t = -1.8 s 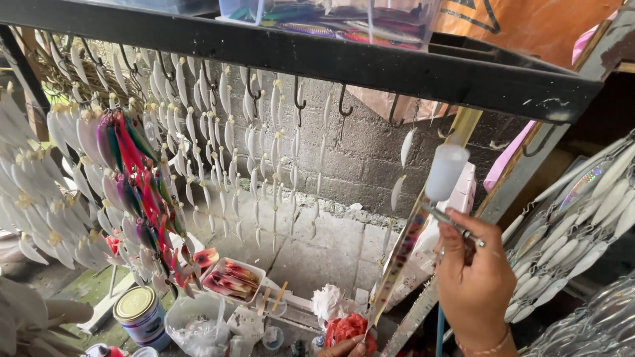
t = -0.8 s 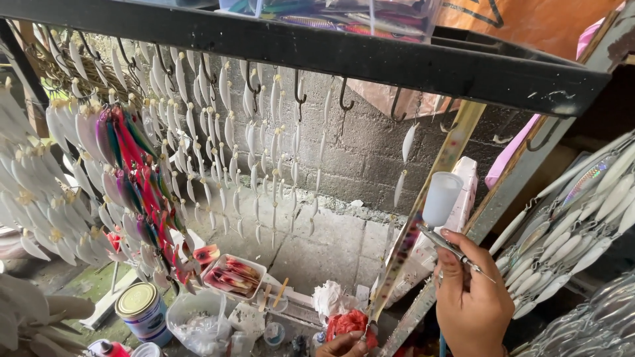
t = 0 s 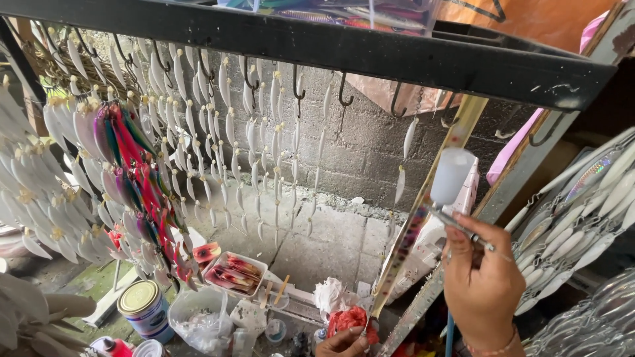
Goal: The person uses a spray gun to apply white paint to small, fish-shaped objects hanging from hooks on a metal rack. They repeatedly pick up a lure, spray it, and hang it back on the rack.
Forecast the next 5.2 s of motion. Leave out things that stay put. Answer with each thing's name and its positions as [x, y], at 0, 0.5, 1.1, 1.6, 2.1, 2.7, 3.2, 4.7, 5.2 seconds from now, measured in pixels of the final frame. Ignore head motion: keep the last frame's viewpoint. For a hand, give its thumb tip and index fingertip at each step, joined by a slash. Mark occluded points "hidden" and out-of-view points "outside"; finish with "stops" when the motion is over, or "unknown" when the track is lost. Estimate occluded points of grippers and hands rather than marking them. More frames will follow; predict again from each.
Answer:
silver airbrush with white paint cup: [447, 217] [435, 232] [437, 234] [439, 226] [447, 210] [450, 210] [457, 200] [433, 276] [437, 264]
right hand: [452, 233]/[465, 220] [443, 250]/[455, 233] [443, 250]/[454, 233] [447, 241]/[456, 227] [454, 226]/[467, 214] [458, 229]/[471, 216] [461, 217]/[474, 204] [438, 289]/[443, 275] [443, 283]/[454, 271]

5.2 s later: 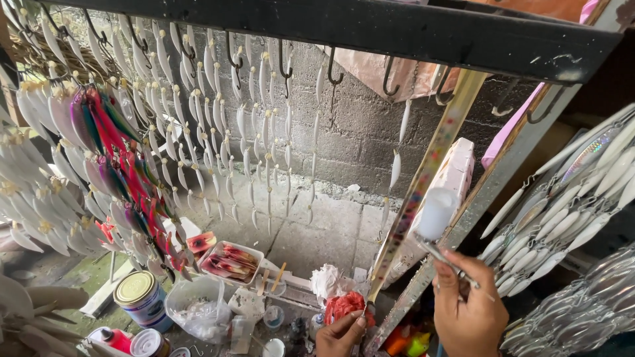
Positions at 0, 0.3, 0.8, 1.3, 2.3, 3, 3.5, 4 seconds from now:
silver airbrush with white paint cup: [431, 248] [429, 246] [421, 263] [424, 261] [433, 231] [434, 240] [436, 231] [436, 238]
right hand: [437, 267]/[448, 255] [433, 265]/[445, 251] [424, 277]/[434, 262] [427, 275]/[435, 261] [438, 250]/[448, 234] [442, 259]/[452, 247] [442, 251]/[452, 235] [443, 257]/[451, 241]

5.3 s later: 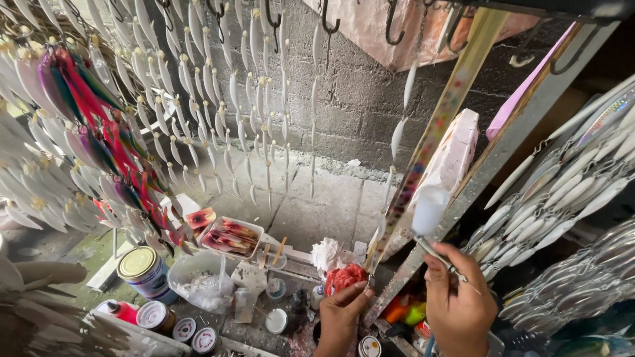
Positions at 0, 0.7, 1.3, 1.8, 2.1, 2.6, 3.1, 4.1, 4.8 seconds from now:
silver airbrush with white paint cup: [428, 246] [420, 248] [420, 253] [419, 248] [413, 273] [416, 263] [415, 252] [424, 250] [407, 280]
right hand: [432, 263]/[439, 248] [429, 268]/[438, 254] [428, 272]/[437, 259] [426, 267]/[435, 251] [419, 285]/[423, 271] [421, 280]/[430, 266] [422, 271]/[432, 257] [430, 268]/[439, 254] [410, 297]/[420, 282]

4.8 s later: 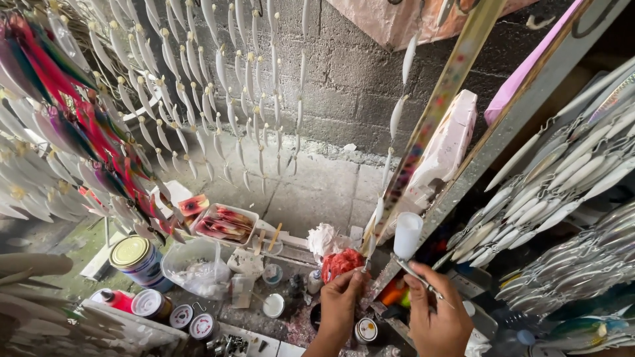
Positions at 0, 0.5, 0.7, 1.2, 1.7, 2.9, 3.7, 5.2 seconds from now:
silver airbrush with white paint cup: [407, 267] [409, 262] [410, 282] [412, 269] [413, 261] [412, 262] [407, 285] [365, 237]
string of white fish lures: [387, 170] [388, 170] [387, 171] [390, 170] [391, 170] [388, 170] [389, 169] [366, 151]
left hand: [361, 277]/[367, 271] [360, 276]/[370, 277] [361, 277]/[367, 272] [371, 282]/[367, 270] [373, 282]/[366, 270] [371, 282]/[365, 271] [367, 281]/[368, 272] [340, 245]/[339, 240]
right hand: [409, 283]/[420, 268] [413, 278]/[422, 264] [413, 295]/[422, 281] [416, 285]/[425, 269] [415, 279]/[424, 264] [410, 281]/[420, 266] [410, 293]/[414, 282] [361, 246]/[366, 242]

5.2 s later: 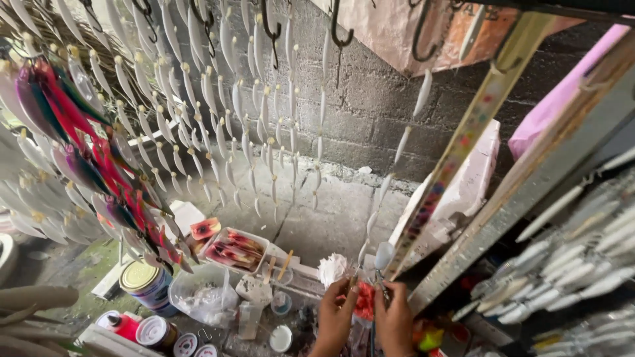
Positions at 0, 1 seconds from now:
silver airbrush with white paint cup: [382, 279] [349, 289]
string of white fish lures: [385, 186] [401, 174]
left hand: [355, 287]/[355, 280] [343, 297]/[354, 349]
right hand: [378, 289]/[384, 284] [461, 300]/[437, 324]

